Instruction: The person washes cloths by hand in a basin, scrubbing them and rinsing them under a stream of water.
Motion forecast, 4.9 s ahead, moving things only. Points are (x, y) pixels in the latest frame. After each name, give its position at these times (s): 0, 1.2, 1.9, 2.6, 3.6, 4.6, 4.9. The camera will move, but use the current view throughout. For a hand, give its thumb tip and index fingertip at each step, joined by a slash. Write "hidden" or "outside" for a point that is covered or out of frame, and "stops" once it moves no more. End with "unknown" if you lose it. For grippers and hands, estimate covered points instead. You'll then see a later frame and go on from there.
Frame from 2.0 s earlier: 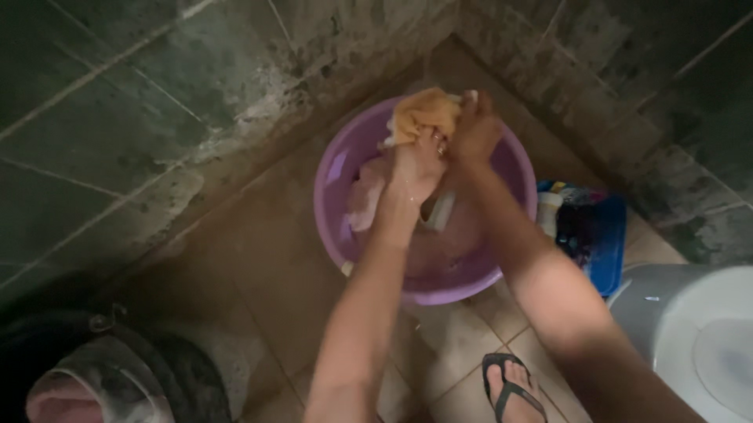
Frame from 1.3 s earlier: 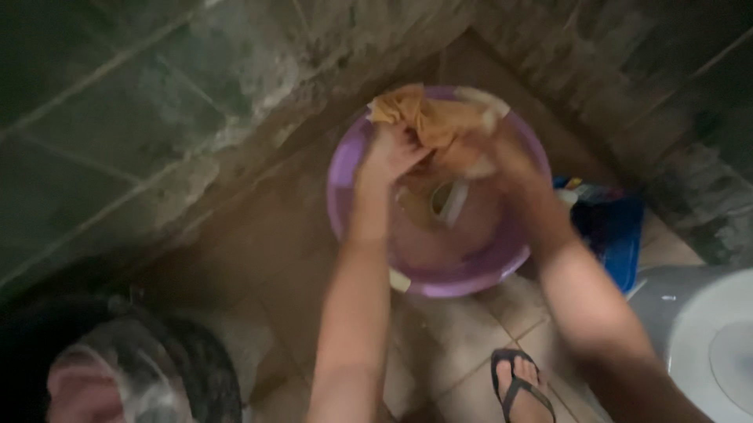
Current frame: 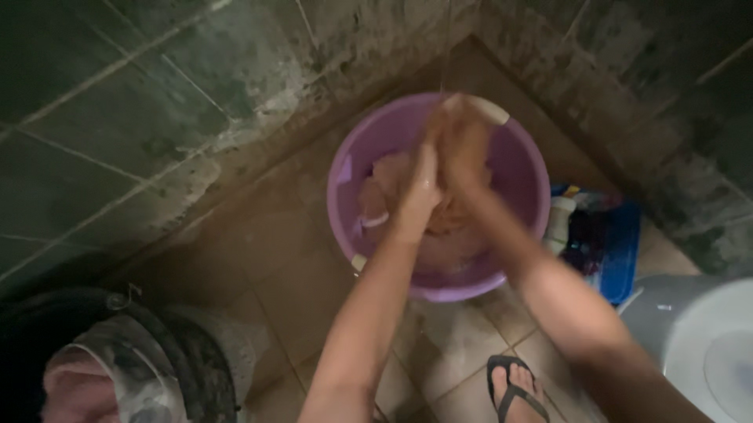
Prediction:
orange cloth with white trim: (440, 176) (430, 137) (426, 157) (483, 118) (421, 190) (399, 185) (399, 187)
ribbed cream soap bar: (452, 107) (406, 136) (454, 145) (549, 112) (431, 148) (421, 136) (418, 133)
left hand: (451, 134)/(453, 122) (413, 146)/(417, 134) (405, 125)/(416, 121) (455, 149)/(450, 143) (411, 159)/(398, 139) (424, 166)/(410, 153) (419, 164)/(409, 153)
right hand: (460, 97)/(464, 87) (415, 136)/(427, 116) (451, 110)/(425, 121) (545, 56)/(540, 37) (431, 191)/(434, 173) (423, 150)/(427, 137) (422, 139)/(421, 128)

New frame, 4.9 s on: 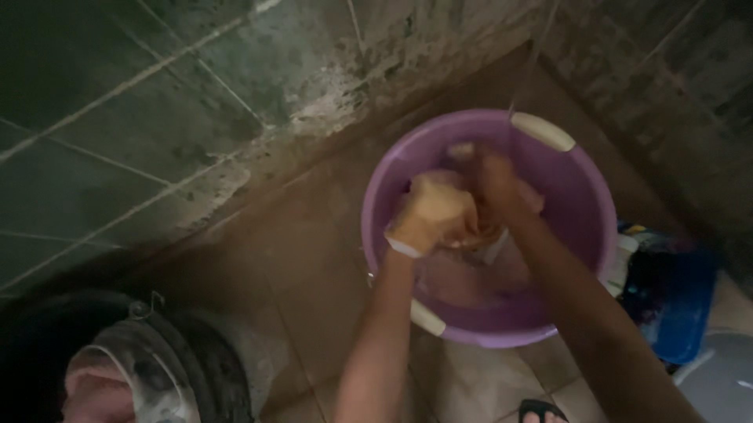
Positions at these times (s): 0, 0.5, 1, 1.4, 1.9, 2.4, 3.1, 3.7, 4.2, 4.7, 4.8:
orange cloth with white trim: (435, 214) (476, 198) (453, 193) (467, 197) (477, 175) (475, 188) (498, 160) (490, 159) (482, 172) (473, 172) (487, 184)
ribbed cream soap bar: (461, 153) (538, 157) (497, 153) (514, 148) (512, 152) (510, 156) (521, 151) (532, 145) (514, 159) (498, 171) (498, 171)
left hand: (461, 193)/(449, 176) (506, 166)/(496, 149) (482, 162)/(473, 140) (483, 181)/(479, 154) (476, 179)/(474, 154) (477, 191)/(477, 169) (478, 172)/(479, 154) (485, 164)/(485, 150) (487, 188)/(487, 176) (481, 189)/(482, 179) (486, 194)/(488, 185)
right hand: (465, 161)/(465, 147) (513, 151)/(496, 147) (507, 154)/(495, 144) (503, 150)/(508, 137) (536, 160)/(515, 156) (521, 161)/(499, 164) (587, 125)/(524, 126) (559, 136)/(564, 119) (509, 138)/(500, 123) (507, 165)/(502, 147) (516, 155)/(513, 135)

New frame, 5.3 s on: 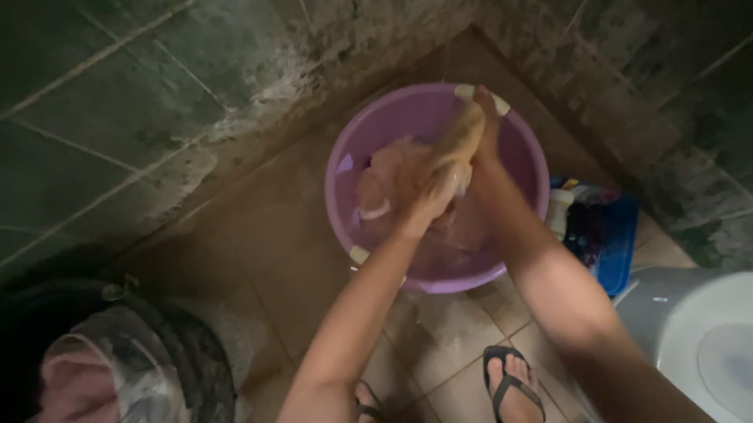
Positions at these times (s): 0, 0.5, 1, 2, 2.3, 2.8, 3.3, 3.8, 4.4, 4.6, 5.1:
orange cloth with white trim: (449, 150) (425, 139) (422, 141) (411, 105) (443, 87) (450, 100) (416, 178) (439, 152) (418, 189) (435, 188) (400, 192)
ribbed cream soap bar: (444, 133) (446, 133) (457, 120) (460, 114) (479, 109) (457, 131) (434, 154) (441, 162) (450, 172) (442, 167) (420, 155)
left hand: (448, 162)/(451, 157) (434, 160)/(438, 156) (434, 149)/(438, 147) (420, 94)/(426, 93) (432, 77)/(439, 79) (427, 102)/(438, 93) (440, 159)/(450, 155) (433, 133)/(445, 128) (452, 166)/(461, 164) (450, 165)/(458, 164) (438, 163)/(446, 163)
right hand: (480, 101)/(467, 98) (457, 127)/(454, 114) (447, 121)/(454, 106) (486, 85)/(450, 89) (510, 79)/(466, 80) (478, 102)/(458, 98) (455, 150)/(466, 130) (475, 160)/(477, 148) (458, 170)/(451, 162) (456, 162)/(445, 180) (424, 159)/(426, 146)

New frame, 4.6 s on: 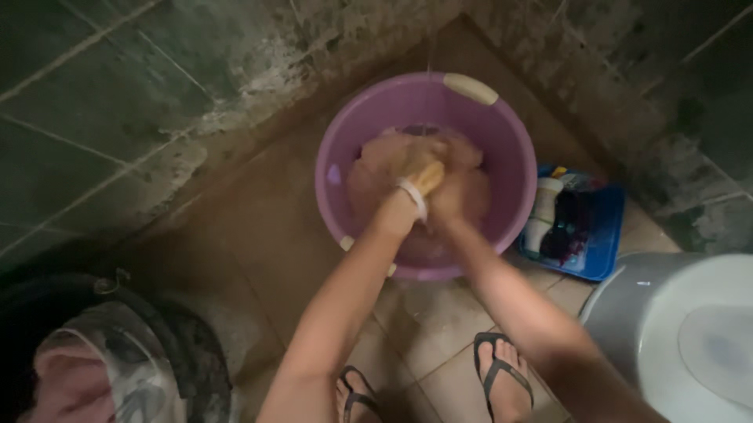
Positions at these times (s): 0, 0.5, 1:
orange cloth with white trim: (421, 174) (388, 179) (409, 178)
ribbed cream soap bar: (426, 152) (404, 139) (425, 145)
left hand: (437, 151)/(446, 151) (425, 149)/(434, 149) (453, 149)/(461, 150)
right hand: (440, 147)/(430, 165) (408, 143)/(411, 130) (428, 140)/(433, 124)

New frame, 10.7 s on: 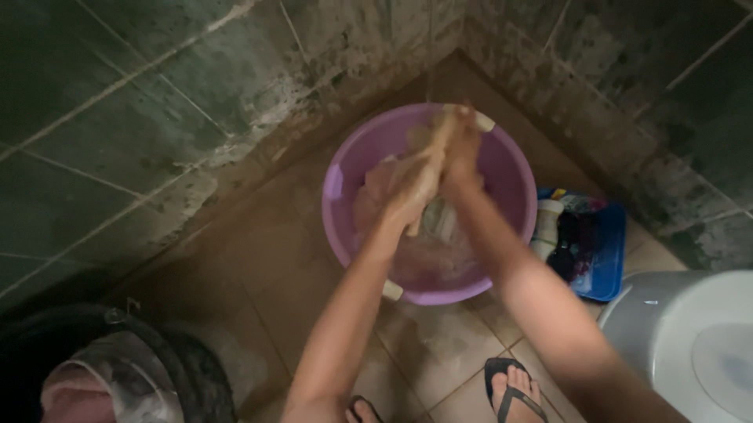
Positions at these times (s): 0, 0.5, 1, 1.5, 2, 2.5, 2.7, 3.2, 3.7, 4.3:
orange cloth with white trim: (428, 159) (420, 134) (401, 156) (399, 169) (417, 167) (402, 154) (421, 152) (439, 102) (427, 157) (435, 168)
right hand: (460, 113)/(445, 106) (446, 121)/(436, 113) (425, 137)/(416, 132) (416, 138)/(418, 130) (429, 138)/(421, 138) (411, 146)/(415, 132) (427, 137)/(422, 134) (442, 142)/(432, 135) (443, 144)/(443, 135) (448, 136)/(448, 129)

